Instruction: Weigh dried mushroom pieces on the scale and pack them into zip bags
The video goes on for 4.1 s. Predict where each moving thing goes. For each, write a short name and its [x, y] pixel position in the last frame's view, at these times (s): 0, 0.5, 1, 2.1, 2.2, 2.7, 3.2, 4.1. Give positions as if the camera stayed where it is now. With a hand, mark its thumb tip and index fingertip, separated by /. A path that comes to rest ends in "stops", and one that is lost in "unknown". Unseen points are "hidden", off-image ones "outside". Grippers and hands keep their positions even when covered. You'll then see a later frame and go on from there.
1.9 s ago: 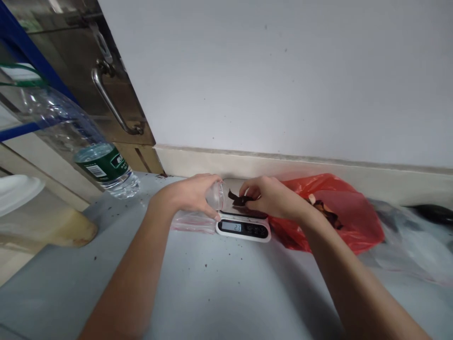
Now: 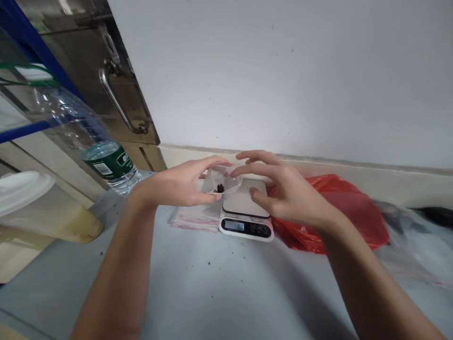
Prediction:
clear zip bag: [218, 183] [252, 183] [257, 193] [268, 183] [299, 193] [445, 225] [418, 221] [418, 221]
portion of dark dried mushroom pieces: [219, 189] [248, 198] [250, 205] [244, 196] [265, 202] [401, 199] [403, 206] [403, 206]
left hand: [224, 196]/[233, 165] [234, 160]/[233, 173] [252, 166]/[244, 184] [267, 156]/[268, 168] [300, 164]/[306, 178] [330, 219]/[325, 227] [294, 200]/[289, 209] [283, 194]/[282, 205]
right hand: [247, 189]/[227, 184] [264, 170]/[262, 159] [257, 168]/[256, 181] [285, 176]/[287, 169] [291, 189]/[286, 188] [430, 237]/[396, 207] [360, 243]/[330, 234] [312, 218]/[299, 206]

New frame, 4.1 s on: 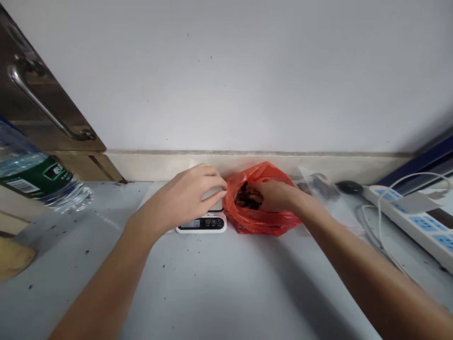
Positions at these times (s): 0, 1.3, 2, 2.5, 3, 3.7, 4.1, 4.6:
clear zip bag: hidden hidden hidden hidden hidden [152, 219] [161, 190] [175, 194]
portion of pale and brown dried mushroom pieces: [249, 195] [200, 195] [198, 193] [198, 193] [198, 193] [198, 193] [198, 193] [201, 190]
left hand: [220, 190]/[223, 200] [173, 204]/[180, 194] [159, 219]/[164, 207] [145, 217]/[157, 218] [145, 221]/[160, 219] [144, 225]/[161, 222] [148, 188]/[148, 184] [182, 207]/[184, 157]
right hand: [259, 206]/[250, 198] [198, 196]/[194, 199] [208, 179]/[219, 185] [243, 188]/[240, 186] [226, 194]/[225, 195] unknown

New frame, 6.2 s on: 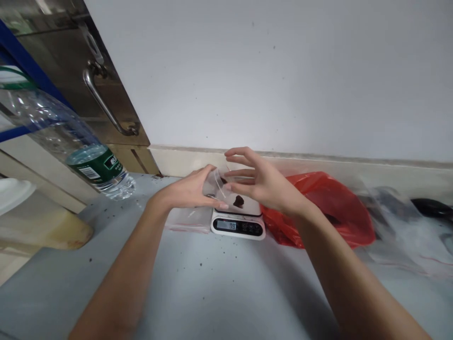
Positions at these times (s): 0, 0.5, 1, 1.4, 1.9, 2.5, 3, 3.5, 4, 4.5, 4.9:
clear zip bag: [215, 187] [214, 198] [215, 182] [235, 181] [240, 187] [238, 182] [277, 197] [439, 220] [416, 227] stops
portion of pale and brown dried mushroom pieces: [218, 187] [214, 191] [208, 196] [232, 202] [238, 196] [231, 199] [263, 210] [411, 192] [406, 194] [401, 196] [401, 196]
left hand: [230, 206]/[218, 183] [214, 219]/[215, 186] [224, 172]/[227, 164] [219, 154]/[220, 163] [239, 163]/[234, 178] [217, 156]/[211, 168] [277, 167]/[288, 178] [325, 217]/[321, 220] [286, 201]/[276, 210] [271, 205]/[268, 214] [267, 203]/[267, 211]
right hand: [227, 185]/[223, 161] [240, 198]/[233, 198] [231, 181]/[239, 183] [244, 168]/[250, 150] [234, 166]/[243, 181] [266, 162]/[273, 172] [275, 198]/[273, 197] outside/[416, 185] [376, 191]/[359, 199] [290, 216]/[289, 204] [299, 216]/[297, 212]

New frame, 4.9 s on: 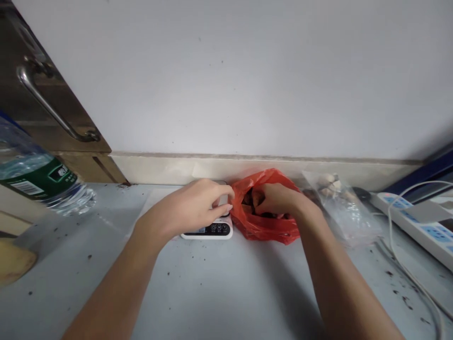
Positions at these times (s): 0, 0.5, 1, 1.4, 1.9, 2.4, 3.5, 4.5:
clear zip bag: hidden hidden hidden hidden hidden hidden [155, 219] [181, 179]
portion of dark and tan dried mushroom pieces: [255, 198] [252, 170] [208, 188] [207, 197] [208, 202] [209, 198] [205, 203] [205, 203]
left hand: [227, 205]/[229, 212] [193, 203]/[197, 191] [187, 209]/[192, 198] [187, 209]/[192, 195] [184, 207]/[188, 193] [187, 210]/[191, 196] [152, 210]/[163, 205] [174, 179]/[169, 166]
right hand: [261, 213]/[259, 210] [240, 187]/[244, 181] [205, 200]/[205, 191] [203, 193]/[208, 187] [219, 191]/[218, 184] [215, 208]/[205, 201] [245, 191]/[241, 192] [181, 180]/[190, 193]

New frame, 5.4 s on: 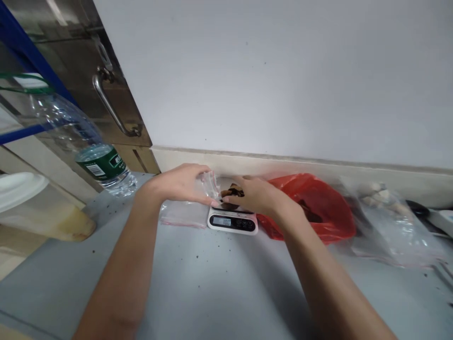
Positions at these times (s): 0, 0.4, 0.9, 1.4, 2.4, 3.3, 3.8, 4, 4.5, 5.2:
clear zip bag: [204, 188] [205, 192] [208, 193] [211, 184] [198, 189] [216, 180] [240, 185] [239, 188] [236, 195] [237, 189]
portion of dark and tan dried mushroom pieces: [232, 194] [231, 194] [236, 191] [234, 186] [229, 196] [214, 194] [241, 194] [237, 199] [237, 205] [233, 202]
left hand: [219, 205]/[212, 179] [214, 209]/[208, 187] [217, 211]/[212, 190] [227, 199]/[220, 178] [205, 202]/[205, 175] [224, 179]/[228, 157] [227, 166]/[220, 170] [233, 166]/[227, 175] [232, 169]/[226, 184] [220, 165]/[214, 177]
right hand: [225, 197]/[229, 188] [235, 205]/[229, 197] [242, 190]/[237, 188] [221, 176]/[218, 161] [229, 200]/[222, 201] [237, 178]/[233, 179] [245, 168]/[247, 163] [240, 170]/[239, 172] [237, 172]/[248, 182] [257, 174]/[272, 179]

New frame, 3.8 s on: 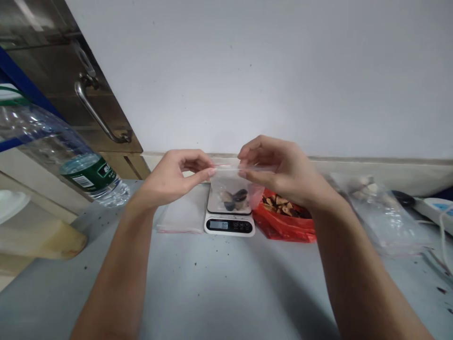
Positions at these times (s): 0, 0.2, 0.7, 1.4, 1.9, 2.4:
clear zip bag: [234, 189] [233, 192] [231, 199] [231, 193] [234, 190] [397, 152]
portion of dark and tan dried mushroom pieces: [234, 199] [230, 205] [230, 212] [226, 208] [225, 205] [366, 150]
left hand: [219, 171]/[213, 175] [225, 171]/[220, 180] [224, 174]/[219, 189] [212, 170]/[207, 183] [236, 168]/[233, 175] [296, 190]/[297, 197]
right hand: [237, 172]/[238, 167] [232, 174]/[232, 176] [229, 177]/[240, 186] [249, 177]/[265, 181] [248, 194]/[243, 186] [423, 160]/[376, 141]

